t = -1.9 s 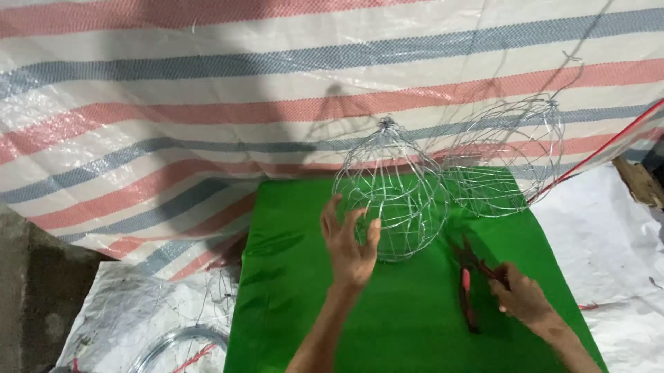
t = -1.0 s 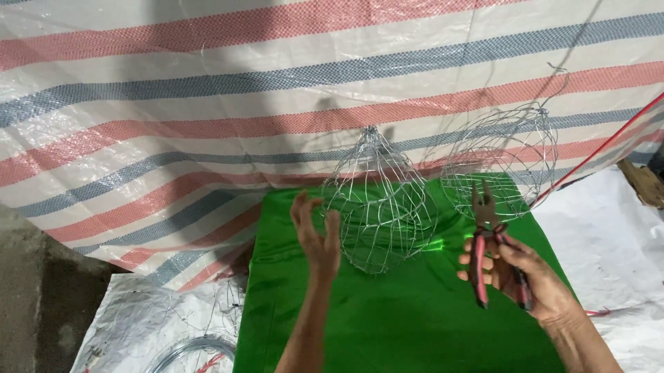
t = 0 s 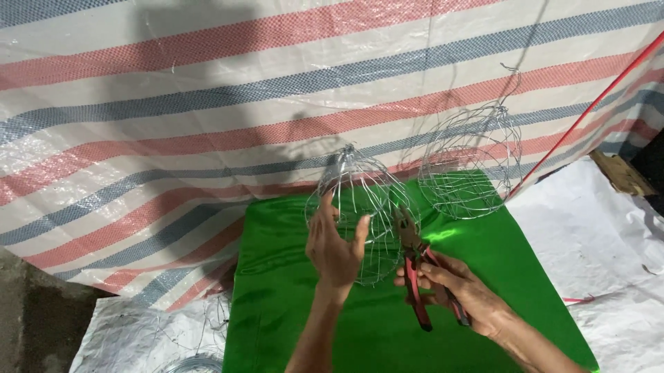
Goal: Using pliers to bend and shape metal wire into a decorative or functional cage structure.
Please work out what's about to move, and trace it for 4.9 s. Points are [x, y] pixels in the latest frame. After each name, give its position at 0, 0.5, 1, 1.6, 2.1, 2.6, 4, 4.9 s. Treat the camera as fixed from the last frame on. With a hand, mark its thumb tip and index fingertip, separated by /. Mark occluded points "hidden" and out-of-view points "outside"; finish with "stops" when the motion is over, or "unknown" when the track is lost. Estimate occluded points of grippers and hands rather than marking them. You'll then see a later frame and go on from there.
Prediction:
teardrop-shaped wire cage: [361, 216] [361, 217] [358, 216] [358, 220] [357, 225] stops
red-handled pliers: [419, 259] [417, 256] [423, 252] [454, 252] [429, 263] [416, 250] [415, 250] [405, 269]
left hand: [364, 216]/[329, 195] [369, 219]/[332, 197] [365, 219]/[332, 197] [320, 215]/[306, 186] [326, 226]/[311, 203] [376, 245]/[362, 244] [372, 247]/[368, 248] [345, 246]/[349, 242]
right hand: [422, 268]/[406, 264] [419, 264]/[405, 266] [426, 264]/[414, 263] [462, 276]/[442, 265] [448, 289]/[432, 284] [429, 271]/[427, 268] [423, 259]/[421, 261] [415, 293]/[412, 297]

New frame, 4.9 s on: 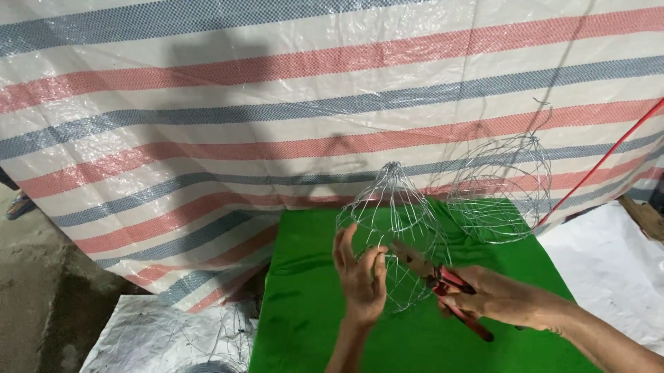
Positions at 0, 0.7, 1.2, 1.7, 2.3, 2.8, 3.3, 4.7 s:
teardrop-shaped wire cage: [392, 237] [393, 247] [392, 247] [391, 250] [399, 254] [385, 236] [392, 242] [392, 245]
red-handled pliers: [438, 280] [430, 268] [433, 265] [448, 270] [448, 246] [461, 246] [451, 252] [452, 251]
left hand: [380, 253]/[382, 251] [387, 268]/[387, 271] [384, 271]/[388, 274] [366, 271]/[367, 267] [376, 242]/[377, 246] [382, 237]/[375, 239] [400, 246]/[399, 247] [372, 241]/[369, 233]
right hand: [447, 303]/[444, 308] [445, 288]/[447, 293] [448, 278]/[450, 283] [458, 283]/[471, 294] [458, 264]/[466, 277] [471, 267]/[471, 278] [466, 274]/[468, 275] [465, 271]/[469, 279]

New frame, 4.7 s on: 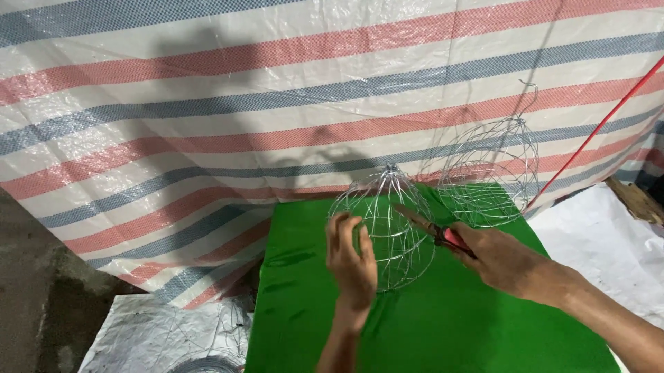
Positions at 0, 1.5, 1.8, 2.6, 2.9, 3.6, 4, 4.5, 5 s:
teardrop-shaped wire cage: [382, 230] [371, 229] [372, 229] [383, 234] [385, 235] [386, 238] [382, 236] [378, 239] [378, 246]
red-handled pliers: [441, 234] [441, 251] [445, 247] [460, 241] [464, 243] [464, 261] [457, 255] [450, 293] [438, 291]
left hand: [362, 227]/[358, 219] [387, 233]/[386, 241] [400, 237]/[393, 244] [420, 245]/[411, 242] [396, 236]/[396, 230] [400, 238]/[395, 227] [391, 232]/[389, 228] [388, 244]/[386, 236] [385, 252]/[380, 245]
right hand: [453, 253]/[457, 260] [454, 273]/[453, 275] [460, 271]/[457, 266] [475, 264]/[481, 260] [474, 259]/[485, 268] [474, 282]/[484, 290] [468, 274]/[476, 281] [460, 311]/[448, 316] [452, 307]/[434, 316]

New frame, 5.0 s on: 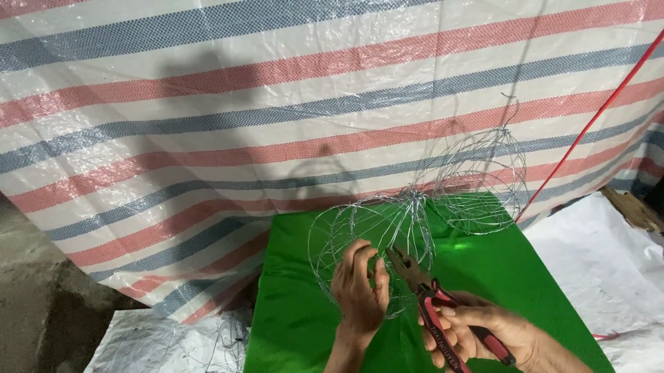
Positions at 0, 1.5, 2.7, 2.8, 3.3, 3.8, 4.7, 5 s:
teardrop-shaped wire cage: [372, 254] [376, 254] [365, 241] [365, 242] [362, 240] [343, 215] [293, 246] [279, 276]
red-handled pliers: [432, 297] [426, 297] [457, 276] [461, 279] [475, 287] [443, 307] [419, 264] [403, 325]
left hand: [379, 260]/[375, 253] [375, 261]/[374, 255] [350, 248]/[321, 223] [346, 247]/[319, 224] [347, 231]/[326, 229] [301, 211]/[297, 212] [217, 225]/[222, 226] [200, 256]/[206, 250]
right hand: [445, 313]/[429, 323] [437, 310]/[422, 320] [461, 295]/[454, 298] [461, 295]/[460, 301] [473, 303]/[470, 308] [456, 316]/[452, 318] [439, 280]/[429, 275] [412, 329]/[401, 325]

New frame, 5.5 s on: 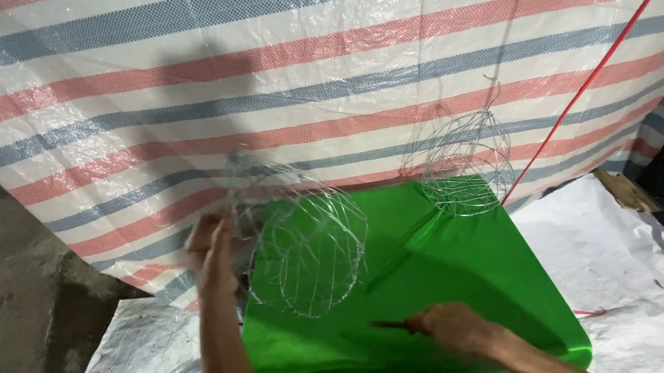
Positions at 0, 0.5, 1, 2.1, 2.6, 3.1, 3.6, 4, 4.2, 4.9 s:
teardrop-shaped wire cage: [299, 236] [373, 241] [373, 237] stops
red-handled pliers: [410, 325] [478, 256] [438, 290] [424, 271] [418, 264] [422, 262] [416, 271] [416, 268] [417, 272] [425, 246]
left hand: [230, 218]/[229, 219] [332, 220]/[330, 215] [355, 240]/[334, 219] [368, 249]/[350, 227] [362, 253]/[360, 261] [361, 253]/[358, 265] [371, 258]/[360, 265] [363, 260]/[359, 267] [361, 258]/[356, 267] [371, 219]/[357, 220]
right hand: [424, 329]/[407, 327] [487, 275]/[494, 278] [449, 311]/[444, 318] [433, 288]/[429, 291] [429, 278]/[426, 276] [430, 272]/[436, 272] [426, 282]/[426, 279] [425, 274]/[433, 275] [432, 282]/[431, 283] [433, 263]/[434, 272]

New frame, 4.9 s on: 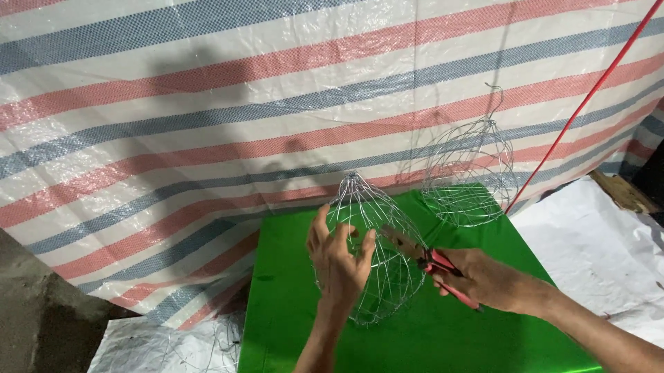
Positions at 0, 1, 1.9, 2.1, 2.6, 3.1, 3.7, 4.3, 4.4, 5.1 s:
red-handled pliers: [427, 260] [434, 243] [422, 239] [420, 240] [446, 247] [456, 282] [445, 294] [435, 305] [432, 301] [440, 300]
left hand: [370, 233]/[355, 234] [373, 246]/[364, 249] [373, 244]/[362, 251] [373, 243]/[362, 251] [372, 244]/[361, 251] [369, 265]/[345, 245] [371, 259]/[352, 252] stops
right hand: [437, 279]/[438, 287] [441, 259]/[439, 268] [423, 254]/[420, 261] [421, 255]/[420, 264] [450, 266]/[447, 276] [466, 302]/[460, 310] [453, 311]/[453, 322] [436, 326]/[436, 334] [434, 323]/[436, 327] [441, 319]/[438, 328]

